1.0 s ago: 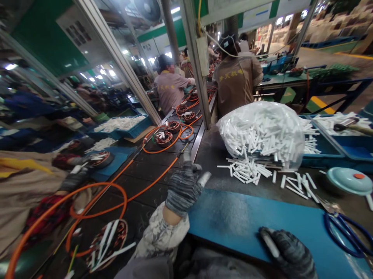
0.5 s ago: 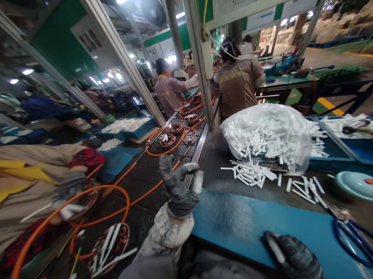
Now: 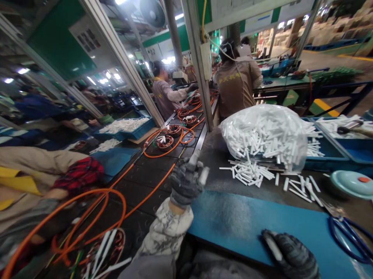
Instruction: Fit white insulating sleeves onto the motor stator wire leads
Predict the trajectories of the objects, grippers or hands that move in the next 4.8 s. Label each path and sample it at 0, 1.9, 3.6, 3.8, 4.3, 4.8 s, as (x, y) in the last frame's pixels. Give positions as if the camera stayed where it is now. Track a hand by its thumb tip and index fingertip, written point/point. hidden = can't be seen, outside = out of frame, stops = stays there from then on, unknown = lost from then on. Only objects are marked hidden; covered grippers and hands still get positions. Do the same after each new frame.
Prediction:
copper-wound stator with orange cable: (165, 143) (220, 211) (234, 222) (235, 221) (236, 222) (236, 231)
left hand: (199, 169)/(195, 150) (228, 198)/(225, 197) (242, 216)/(235, 213) (242, 217)/(245, 198) (231, 215)/(235, 207) (234, 210)/(239, 205)
right hand: (282, 243)/(265, 238) (253, 230)/(246, 219) (241, 209)/(240, 199) (253, 216)/(249, 206) (236, 223)/(229, 214) (236, 213)/(227, 209)

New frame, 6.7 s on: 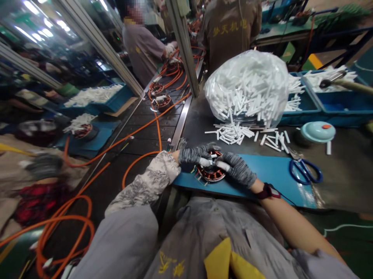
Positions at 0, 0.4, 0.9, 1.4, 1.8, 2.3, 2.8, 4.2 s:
copper-wound stator with orange cable: (212, 167) (212, 168) (212, 165) (211, 168) (206, 159) (204, 162) (208, 163) (204, 152)
left hand: (211, 166)/(213, 164) (226, 169)/(226, 163) (199, 158)/(200, 150) (200, 165)/(202, 153) (205, 167)/(203, 152) (205, 176)/(210, 166) (210, 180)/(215, 168) (210, 159)/(213, 156)
right hand: (216, 162)/(214, 163) (227, 162)/(227, 156) (224, 162)/(220, 160) (226, 169)/(221, 161) (219, 174)/(215, 169) (214, 174)/(216, 173) (225, 170)/(223, 186) (256, 142)/(259, 142)

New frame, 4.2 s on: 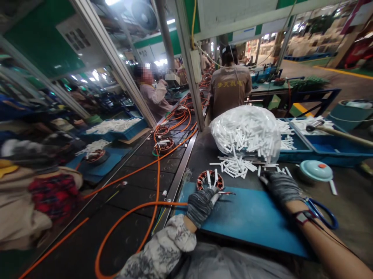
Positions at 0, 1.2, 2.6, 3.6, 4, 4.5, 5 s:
copper-wound stator with orange cable: (210, 184) (211, 182) (210, 182) (207, 182) (209, 184) (184, 180) (113, 202)
white insulating sleeve: hidden (247, 189) (239, 191) (220, 193) (229, 198) (189, 179) (119, 205)
left hand: (216, 192)/(219, 188) (218, 193)/(217, 187) (217, 192)/(217, 187) (214, 194)/(217, 188) (218, 201)/(218, 187) (184, 192)/(187, 175) (113, 206)/(113, 197)
right hand: (260, 176)/(264, 175) (248, 190)/(245, 188) (242, 193)/(239, 188) (219, 189)/(218, 205) (242, 196)/(238, 193) (255, 210)/(252, 203) (254, 213)/(251, 206)

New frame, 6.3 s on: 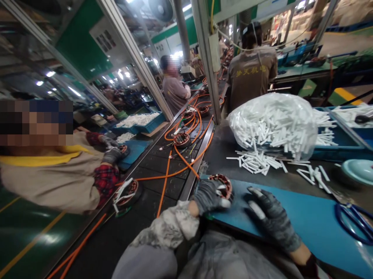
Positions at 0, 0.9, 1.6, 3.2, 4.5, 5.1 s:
copper-wound stator with orange cable and green circuit board: (219, 189) (231, 192) (237, 187) (225, 196) (235, 193) (235, 188)
left hand: (234, 206)/(228, 193) (232, 186)/(226, 189) (233, 184)/(230, 182) (234, 193)/(243, 184) (251, 194)/(252, 182) (226, 209)/(235, 189)
right hand: (252, 203)/(249, 192) (233, 185)/(232, 190) (238, 183)/(235, 183) unknown

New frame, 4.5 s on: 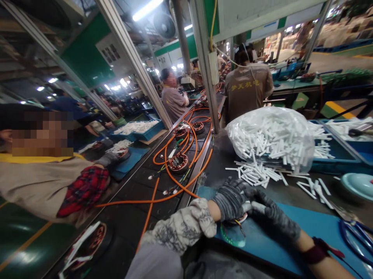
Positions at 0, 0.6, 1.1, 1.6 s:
copper-wound stator with orange cable and green circuit board: (236, 209) (234, 204) (224, 201) (222, 192)
left hand: (251, 209)/(252, 196) (226, 226)/(235, 203) (235, 222)/(233, 195) (223, 204)/(226, 194)
right hand: (250, 202)/(244, 197) (238, 220)/(234, 217) (267, 203)/(263, 201) (309, 192)/(313, 193)

